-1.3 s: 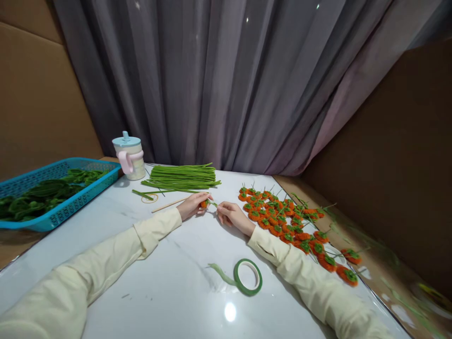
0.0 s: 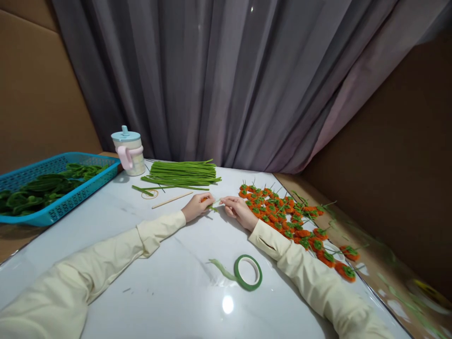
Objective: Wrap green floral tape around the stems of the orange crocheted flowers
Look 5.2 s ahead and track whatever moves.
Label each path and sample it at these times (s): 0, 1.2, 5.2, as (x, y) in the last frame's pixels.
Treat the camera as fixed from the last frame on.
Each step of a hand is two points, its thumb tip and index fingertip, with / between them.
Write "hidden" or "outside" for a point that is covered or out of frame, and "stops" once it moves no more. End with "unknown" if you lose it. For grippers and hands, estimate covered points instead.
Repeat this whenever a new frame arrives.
left hand: (215, 198)/(210, 204) (214, 202)/(214, 201) (197, 190)/(202, 185)
right hand: (221, 201)/(219, 205) (220, 209)/(218, 212) (227, 231)/(216, 224)

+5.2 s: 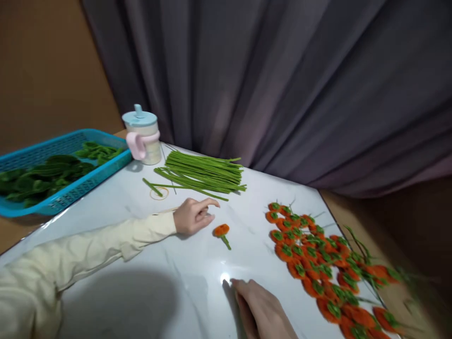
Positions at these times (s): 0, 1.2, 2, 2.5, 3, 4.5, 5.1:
orange crocheted flower with green stem: (222, 232) (219, 233) (224, 238) (225, 237) (231, 248) (240, 269) (242, 279)
left hand: (212, 216)/(219, 208) (214, 232)/(224, 233) (218, 237)/(232, 236) (227, 247)/(227, 234) (236, 263)/(231, 247) (235, 278)/(244, 268) (240, 278)/(251, 281)
right hand: (244, 301)/(229, 284) (263, 300)/(257, 280) (260, 331)/(264, 300) (246, 319)/(232, 292) (245, 304)/(245, 295) (256, 286)/(242, 286) (254, 291)/(249, 276)

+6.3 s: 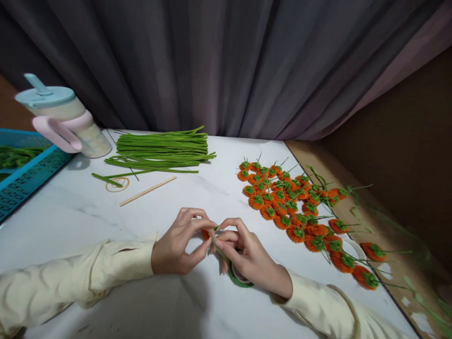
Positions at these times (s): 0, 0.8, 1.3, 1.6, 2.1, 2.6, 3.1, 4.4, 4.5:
orange crocheted flower with green stem: (208, 233) (208, 234) (206, 230) (205, 233) (204, 240) (213, 242) (213, 243) hidden hidden
roll of green floral tape: (242, 271) (243, 272) (242, 273) (242, 275) (242, 282) (252, 282) (253, 281) (249, 278) (249, 278)
left hand: (207, 236)/(217, 227) (209, 234)/(221, 219) (209, 233)/(216, 215) (210, 236)/(218, 219) (211, 240)/(224, 224) (230, 234)/(248, 203) (233, 237)/(251, 205) (235, 247)/(249, 224) (235, 248)/(249, 225)
right hand: (218, 239)/(219, 234) (221, 240)/(222, 234) (220, 239)/(223, 227) (220, 240)/(220, 224) (220, 249)/(216, 231) (238, 243)/(238, 214) (245, 242)/(248, 189) (249, 255)/(248, 188) (250, 255)/(245, 190)

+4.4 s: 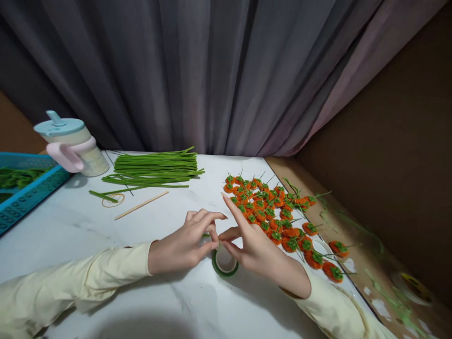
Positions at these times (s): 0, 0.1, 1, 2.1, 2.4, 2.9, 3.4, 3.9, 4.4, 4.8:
roll of green floral tape: (225, 259) (225, 259) (228, 259) (220, 260) (220, 257) (219, 256) (219, 256) stops
left hand: (216, 239)/(226, 221) (216, 240)/(226, 222) (216, 229)/(226, 208) (190, 229)/(200, 228) (187, 229)/(200, 223) (185, 232)/(202, 233) (189, 232)/(201, 224) (188, 235)/(201, 231) (193, 242)/(202, 235) (188, 237)/(202, 230)
right hand: (226, 244)/(224, 194) (227, 244)/(222, 195) (222, 231)/(223, 196) (201, 228)/(202, 241) (203, 229)/(201, 241) (204, 228)/(201, 240) (203, 232)/(201, 244) (201, 232)/(201, 242) (200, 234)/(199, 233) (200, 233)/(199, 234)

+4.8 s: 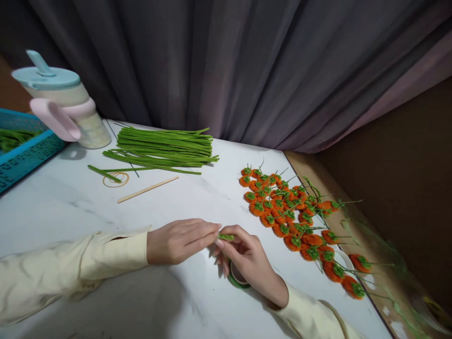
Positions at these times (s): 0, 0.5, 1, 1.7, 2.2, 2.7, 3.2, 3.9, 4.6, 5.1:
orange crocheted flower with green stem: (218, 238) (212, 243) (211, 246) (210, 245) (209, 254) (210, 252) (212, 250) (213, 252) (213, 247) (211, 247)
left hand: (205, 244)/(223, 237) (206, 243)/(221, 238) (205, 242)/(219, 243) (204, 244)/(215, 242) (202, 251)/(217, 252) (203, 249)/(218, 252) (210, 250)/(213, 245) (205, 247)/(223, 250) (215, 250)/(215, 242) (211, 250)/(215, 243)
right hand: (219, 240)/(217, 239) (218, 242)/(219, 240) (220, 242)/(221, 243) (220, 243)/(220, 239) (219, 249)/(220, 247) (220, 248)/(221, 248) (221, 247)/(221, 248) (224, 250)/(224, 249) (224, 248)/(221, 253) (232, 259)/(218, 258)

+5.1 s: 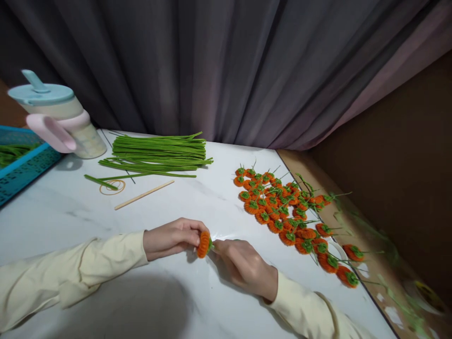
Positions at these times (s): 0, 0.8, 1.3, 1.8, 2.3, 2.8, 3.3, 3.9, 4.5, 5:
orange crocheted flower with green stem: (204, 244) (205, 240) (204, 258) (207, 249) (205, 246) (206, 248) (210, 248) (209, 255) (204, 263) (203, 259)
roll of green floral tape: (235, 259) (238, 247) (242, 278) (243, 274) (237, 277) (245, 274) (243, 268) (236, 271) (237, 252) (237, 252)
left hand: (204, 246)/(209, 240) (207, 239)/(205, 243) (203, 261)/(210, 264) (210, 261)/(208, 249) (210, 254)/(204, 244) (206, 247)/(209, 242) (205, 243)/(219, 248) (209, 274)/(219, 252) (202, 262)/(220, 263) (211, 280)/(211, 264)
right hand: (225, 254)/(212, 254) (226, 256)/(210, 244) (214, 260)/(211, 263) (218, 260)/(213, 265) (217, 258)/(209, 261) (221, 253)/(216, 255) (224, 247)/(220, 254) (237, 272)/(220, 255) (235, 274)/(216, 255) (230, 276)/(214, 266)

